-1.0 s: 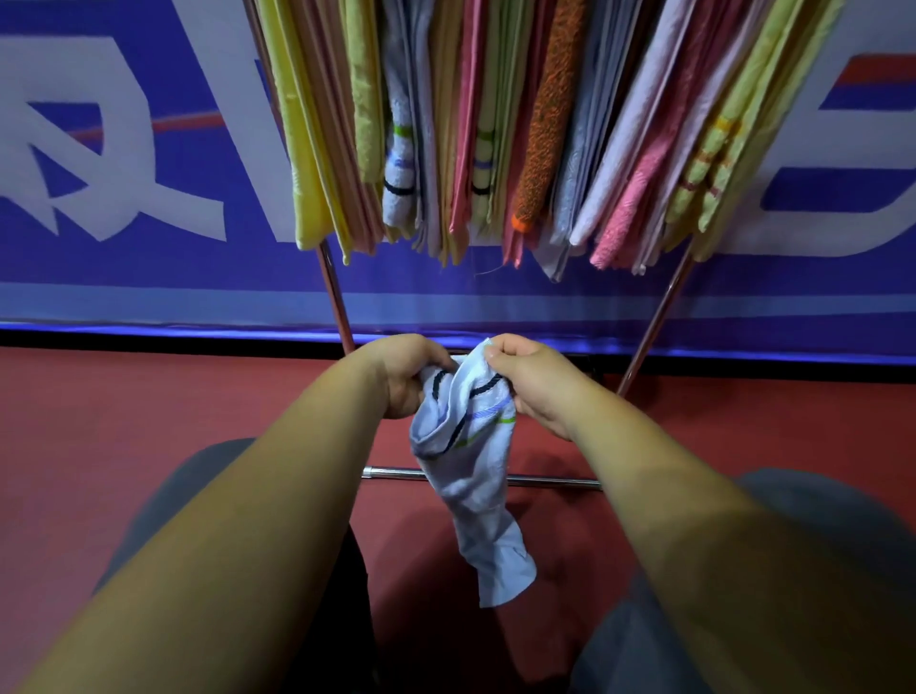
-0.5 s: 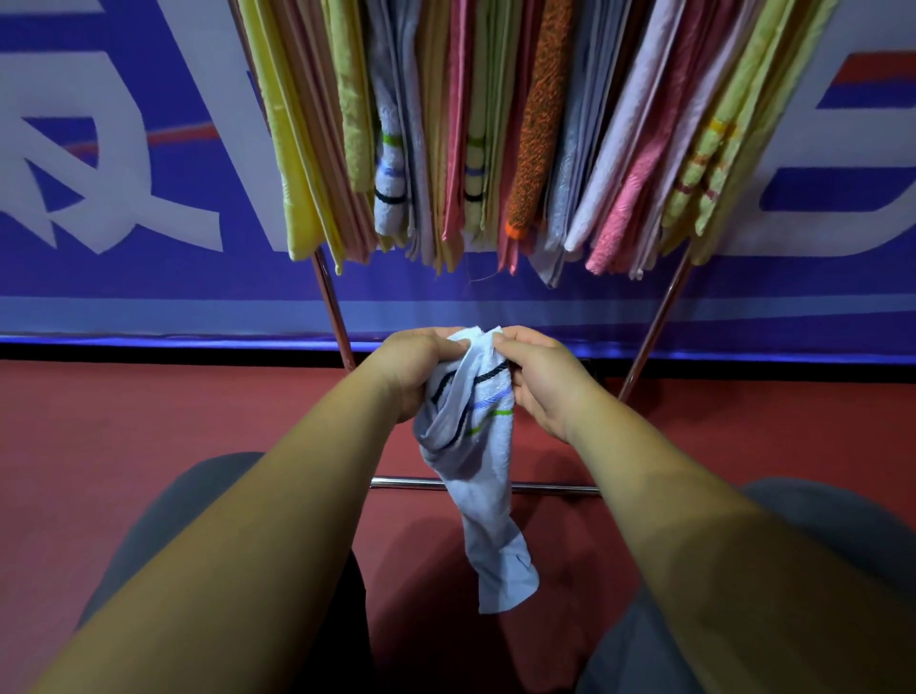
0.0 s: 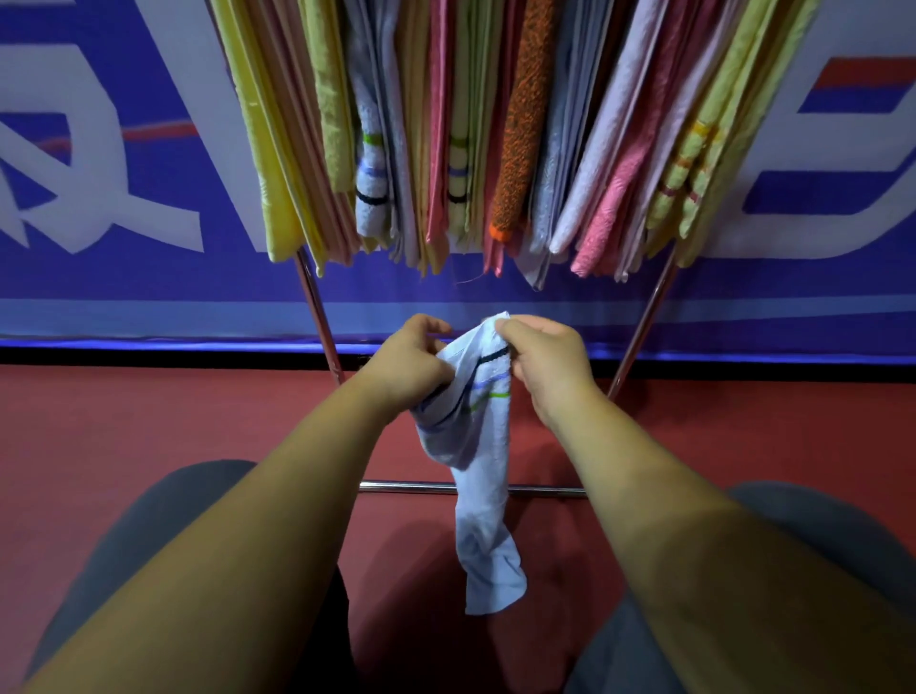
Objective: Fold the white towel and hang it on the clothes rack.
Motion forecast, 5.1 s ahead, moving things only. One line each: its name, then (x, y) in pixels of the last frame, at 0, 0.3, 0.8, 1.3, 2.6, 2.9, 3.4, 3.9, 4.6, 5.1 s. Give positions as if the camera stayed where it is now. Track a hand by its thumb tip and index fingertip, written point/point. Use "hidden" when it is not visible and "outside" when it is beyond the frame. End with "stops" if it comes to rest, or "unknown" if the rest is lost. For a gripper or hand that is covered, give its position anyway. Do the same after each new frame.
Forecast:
white towel with stripes: (479, 446) (508, 433) (498, 424) (472, 254) (539, 197) (530, 203) (495, 218) (514, 264) (514, 183) (496, 176)
left hand: (452, 375)/(447, 338) (434, 372)/(439, 351) (390, 319)/(380, 340) outside unknown
right hand: (496, 334)/(487, 331) (531, 323)/(519, 307) (548, 269)/(538, 242) outside unknown

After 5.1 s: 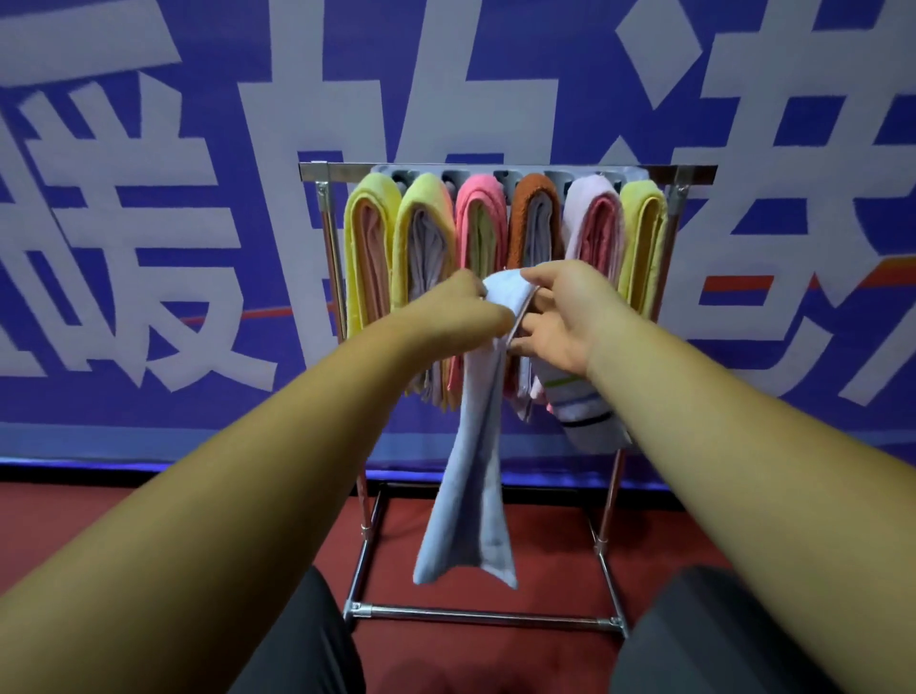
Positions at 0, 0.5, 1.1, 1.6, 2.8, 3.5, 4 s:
white towel with stripes: (487, 365) (519, 277) (612, 255) (683, 132) (642, 204) (635, 214) (635, 219)
left hand: (497, 324)/(489, 311) (473, 280)/(472, 272) (573, 197)/(578, 188) (636, 145)/(629, 127) (633, 255)/(632, 253) (604, 321)/(599, 324) (604, 378)/(602, 376)
right hand: (524, 281)/(502, 286) (549, 311)/(541, 297) (676, 211)/(652, 205) (720, 148)/(727, 148) (650, 237)/(642, 240) (659, 289)/(669, 275) (650, 322)/(663, 324)

